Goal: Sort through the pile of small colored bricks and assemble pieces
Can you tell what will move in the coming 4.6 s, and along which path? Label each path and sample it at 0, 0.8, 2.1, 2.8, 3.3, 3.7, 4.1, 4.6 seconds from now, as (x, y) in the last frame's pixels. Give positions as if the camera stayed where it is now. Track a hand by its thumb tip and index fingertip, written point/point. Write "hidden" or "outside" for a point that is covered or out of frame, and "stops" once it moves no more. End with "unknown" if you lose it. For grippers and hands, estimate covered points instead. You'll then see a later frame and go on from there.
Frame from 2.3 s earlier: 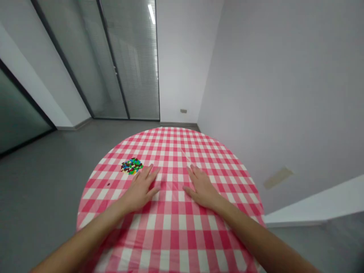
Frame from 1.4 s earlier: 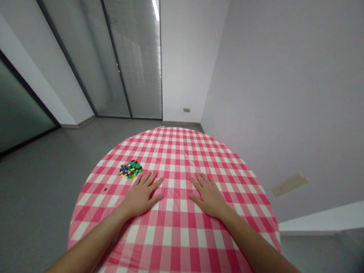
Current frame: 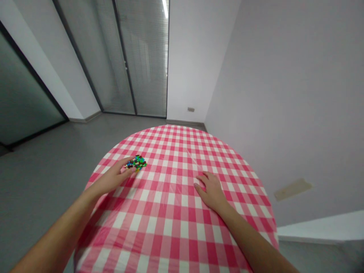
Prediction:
pile of small colored bricks: (137, 162) (140, 164) (174, 187) (170, 186) (170, 186) (166, 187) (168, 187) (174, 186)
left hand: (135, 167)/(135, 157) (140, 157)/(142, 153) (184, 192)/(189, 190) (146, 175)/(145, 163) (167, 170)/(169, 166) (162, 167)/(167, 160) (156, 206)/(162, 169) (180, 197)/(181, 172)
right hand: (196, 182)/(197, 177) (197, 181)/(198, 175) (198, 181)/(198, 172) (197, 184)/(198, 176) (186, 178)/(187, 167) (174, 178)/(169, 172) (176, 177)/(171, 169) (184, 166)/(178, 163)

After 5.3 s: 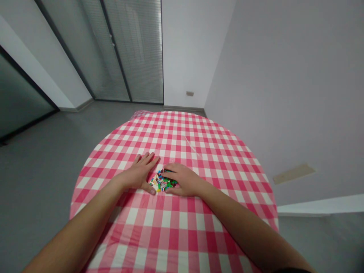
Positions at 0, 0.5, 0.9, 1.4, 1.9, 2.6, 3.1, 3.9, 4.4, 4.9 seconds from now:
pile of small colored bricks: (164, 182) (172, 180) (171, 180) (171, 180) (171, 180) (175, 181) (173, 183) stops
left hand: (155, 192)/(159, 158) (176, 196)/(178, 164) (162, 168)/(161, 155) (131, 152)/(126, 145) (174, 165)/(173, 163) (180, 190)/(182, 166) (176, 177)/(177, 158) (174, 170)/(175, 173) (174, 169)/(174, 171) (173, 166)/(172, 169)
right hand: (166, 195)/(160, 176) (174, 168)/(171, 169) (179, 160)/(177, 162) (177, 163)/(176, 166) (177, 171)/(175, 170) (181, 179)/(179, 179) (181, 177)/(179, 178) (177, 175)/(177, 174) (174, 170)/(176, 168) (174, 168)/(173, 168)

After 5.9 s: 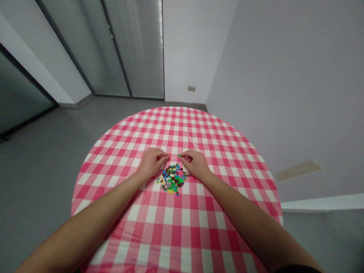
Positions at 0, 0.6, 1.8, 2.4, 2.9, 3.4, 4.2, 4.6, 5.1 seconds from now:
small green brick: (179, 155) (181, 154) (179, 154) (176, 153) (175, 152) (165, 144) stops
left hand: (168, 157)/(168, 159) (166, 157)/(166, 159) (172, 152)/(171, 154) (176, 155)/(175, 153) (173, 151)/(173, 152) (164, 143)/(163, 142) (163, 143)/(163, 142) (162, 141)/(162, 138) (164, 146)/(165, 145)
right hand: (181, 158)/(179, 157) (182, 157)/(181, 156) (183, 155)/(181, 154) (182, 157)/(178, 154) (182, 156)/(178, 153) (183, 156)/(179, 152) (183, 171)/(179, 172) (188, 168)/(182, 169) (187, 176)/(186, 175)

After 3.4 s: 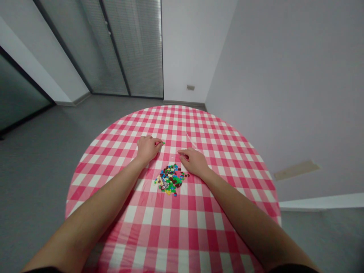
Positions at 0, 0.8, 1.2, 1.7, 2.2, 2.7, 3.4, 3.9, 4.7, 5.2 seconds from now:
tiny dark red brick: hidden hidden hidden hidden hidden (183, 171) (184, 163) (187, 151) (185, 147) (188, 146)
left hand: (162, 142)/(161, 142) (162, 142)/(162, 141) (161, 140)/(160, 138) (163, 145)/(164, 144) (171, 159)/(172, 159) (172, 169)/(175, 169) (172, 168)/(175, 168) (172, 168)/(174, 168) (172, 167)/(174, 167) (166, 164)/(174, 166)
right hand: (181, 155)/(178, 152) (181, 171)/(177, 172) (186, 168)/(181, 169) (186, 176)/(184, 175) (184, 173)/(184, 175) (189, 173)/(182, 174) (186, 164)/(183, 164) (189, 152)/(187, 153) (188, 151)/(184, 149) (189, 149)/(187, 144)

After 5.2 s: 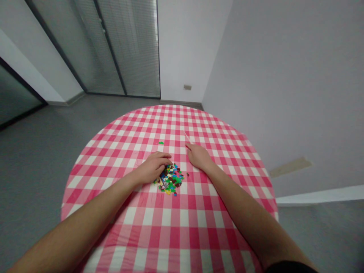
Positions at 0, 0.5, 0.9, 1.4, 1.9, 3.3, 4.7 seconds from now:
tiny dark red brick: (188, 174) (187, 173) (186, 172) (188, 151) (188, 152) (188, 148) (188, 145)
right hand: (188, 148)/(185, 144) (185, 172)/(182, 172) (191, 174)/(185, 175) (189, 152)/(187, 152) (189, 152)/(186, 153) (189, 150)/(186, 149) (180, 168)/(176, 168)

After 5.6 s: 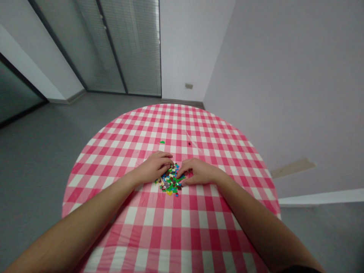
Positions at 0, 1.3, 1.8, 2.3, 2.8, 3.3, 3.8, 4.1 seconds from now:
left hand: (169, 165)/(173, 167) (158, 148)/(158, 149) (156, 149)/(159, 149) (156, 151)/(163, 151) (161, 154)/(167, 153) (165, 164)/(172, 166) (164, 166)/(172, 170) (164, 168)/(173, 172)
right hand: (182, 184)/(175, 180) (178, 161)/(175, 158) (178, 161)/(175, 159) (178, 162)/(175, 160) (181, 165)/(175, 164) (178, 168)/(176, 167) (176, 173)/(174, 171) (177, 171)/(175, 172)

